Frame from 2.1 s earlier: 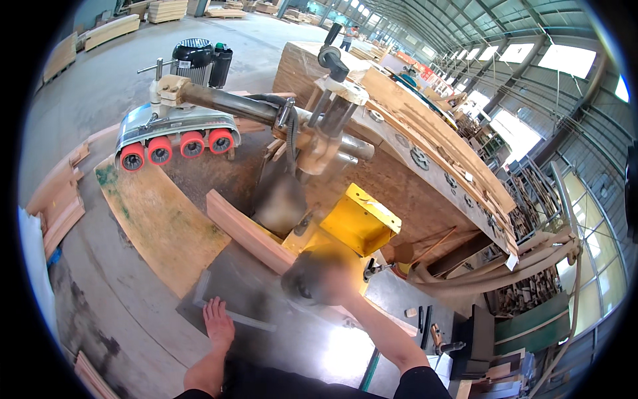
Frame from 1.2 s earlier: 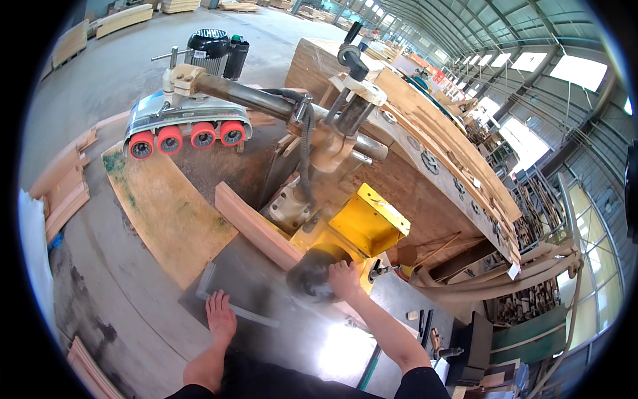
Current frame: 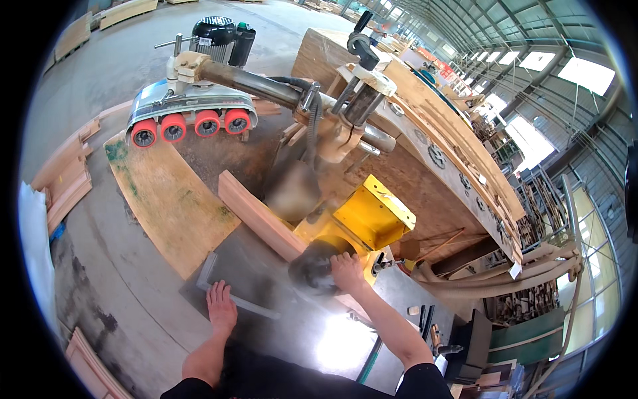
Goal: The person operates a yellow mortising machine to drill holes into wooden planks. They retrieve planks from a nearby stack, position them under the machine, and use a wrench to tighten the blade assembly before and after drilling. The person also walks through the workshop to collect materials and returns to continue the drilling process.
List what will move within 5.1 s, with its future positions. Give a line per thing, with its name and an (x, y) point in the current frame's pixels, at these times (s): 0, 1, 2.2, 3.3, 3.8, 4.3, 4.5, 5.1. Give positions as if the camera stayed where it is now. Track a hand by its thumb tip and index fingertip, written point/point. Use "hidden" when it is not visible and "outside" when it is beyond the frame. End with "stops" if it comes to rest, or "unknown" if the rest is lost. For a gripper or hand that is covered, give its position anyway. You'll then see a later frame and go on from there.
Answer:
silver adjustable wrench: (357, 318) (357, 318) (357, 318) (357, 318) (349, 322) (309, 330) (305, 321) (321, 289)
left hand: (231, 301)/(228, 287) (231, 301)/(228, 288) (232, 301)/(229, 288) (227, 298)/(227, 286) (226, 296)/(229, 286) (284, 332)/(283, 334) (314, 324)/(315, 329) (322, 273)/(331, 278)
right hand: (326, 267)/(337, 265) (331, 271)/(339, 269) (332, 269)/(340, 266) (346, 349)/(353, 344) (354, 322)/(356, 318) (316, 343)/(318, 338) (318, 341)/(320, 330) (334, 311)/(343, 297)

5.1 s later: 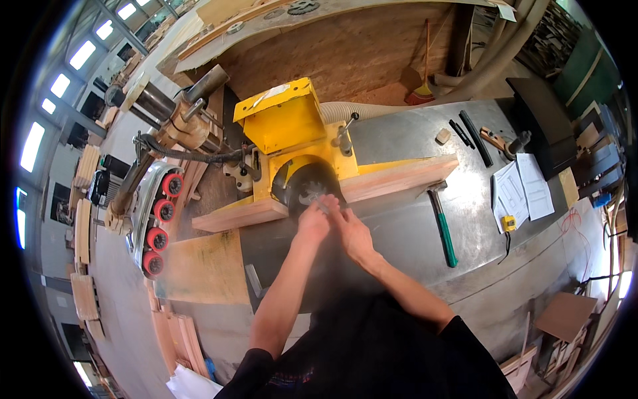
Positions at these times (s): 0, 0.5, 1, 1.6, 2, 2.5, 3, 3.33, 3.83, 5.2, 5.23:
green-handled hammer: (443, 221) (439, 212) (428, 224) (439, 246) (493, 236) (363, 287) (428, 239) (398, 264) (415, 253) (431, 232) (431, 232)
silver adjustable wrench: (328, 211) (324, 224) (327, 219) (332, 213) (338, 211) (308, 203) (347, 207) (302, 200) hidden (408, 234) (408, 235)
left hand: (311, 201)/(323, 196) (308, 189)/(317, 197) (303, 189)/(315, 195) (311, 193)/(320, 193) (310, 192)/(325, 194) (297, 190)/(311, 198) (314, 186)/(333, 189) (298, 186)/(304, 201) (315, 232)/(320, 241) (346, 284)/(331, 276) (346, 285)/(333, 276)
right hand: (339, 226)/(332, 209) (436, 227)/(449, 219) (427, 238)/(435, 233) (428, 246)/(433, 257) (491, 222)/(492, 236) (354, 291)/(361, 285) (419, 232)/(423, 235) (388, 270)/(395, 265) (415, 264)/(419, 266) (417, 251)/(414, 242) (418, 252)/(415, 243)

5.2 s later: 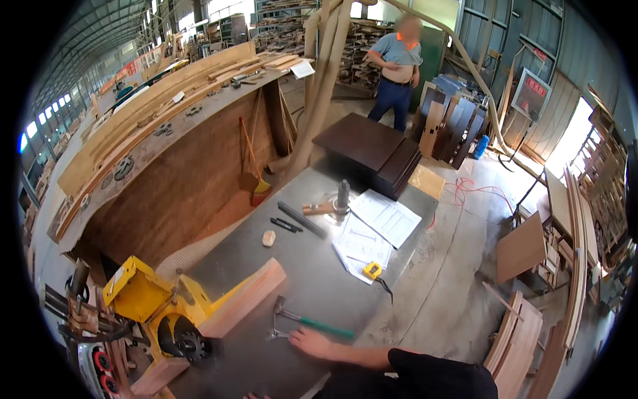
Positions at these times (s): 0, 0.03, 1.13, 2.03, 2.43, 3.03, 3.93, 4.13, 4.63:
silver adjustable wrench: (285, 335) (286, 336) (324, 326) stops
yellow tape measure: (372, 270) (372, 270) (372, 270) (371, 285) (361, 290) stops
left hand: (267, 396)/(251, 394) (267, 396)/(251, 394) (307, 368)/(291, 360) (311, 357)/(298, 351) (311, 342)/(301, 334) (347, 261)/(333, 263) (346, 259)/(344, 259) (354, 265)/(348, 267) (351, 269)/(342, 272)
right hand: (301, 345)/(293, 339) (302, 344)/(295, 339) (342, 320)/(337, 316) (370, 282)/(363, 273) (388, 251)/(388, 236) (391, 256)/(391, 240) (378, 272)/(375, 267) (374, 281)/(370, 278) (379, 282)/(369, 271)

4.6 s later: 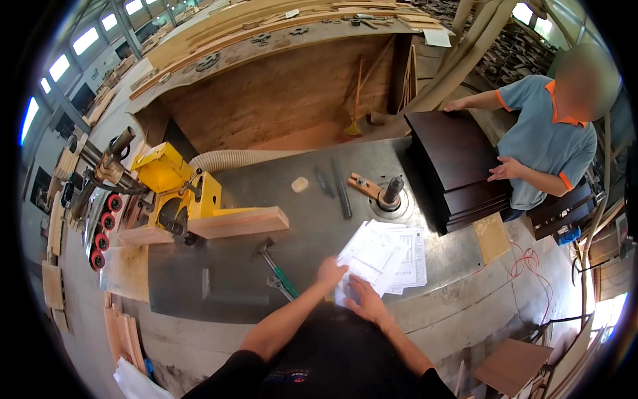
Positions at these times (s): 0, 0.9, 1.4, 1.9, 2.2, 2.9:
white printed paper sheets: (382, 258) (257, 161) (264, 180) (263, 176) (264, 176) (269, 168)
small pale wood block: (299, 185) (299, 185) (299, 185) (306, 192) (311, 200) (295, 183)
left hand: (346, 266)/(339, 261) (220, 177)/(219, 168) (238, 183)/(238, 177) (246, 211)/(245, 193) (248, 210)/(245, 198) (275, 206)/(274, 201)
right hand: (348, 300)/(350, 283) (335, 257)/(341, 241) (307, 201)/(312, 186) (305, 196)/(313, 180) (307, 207)/(320, 187) (296, 194)/(296, 179)

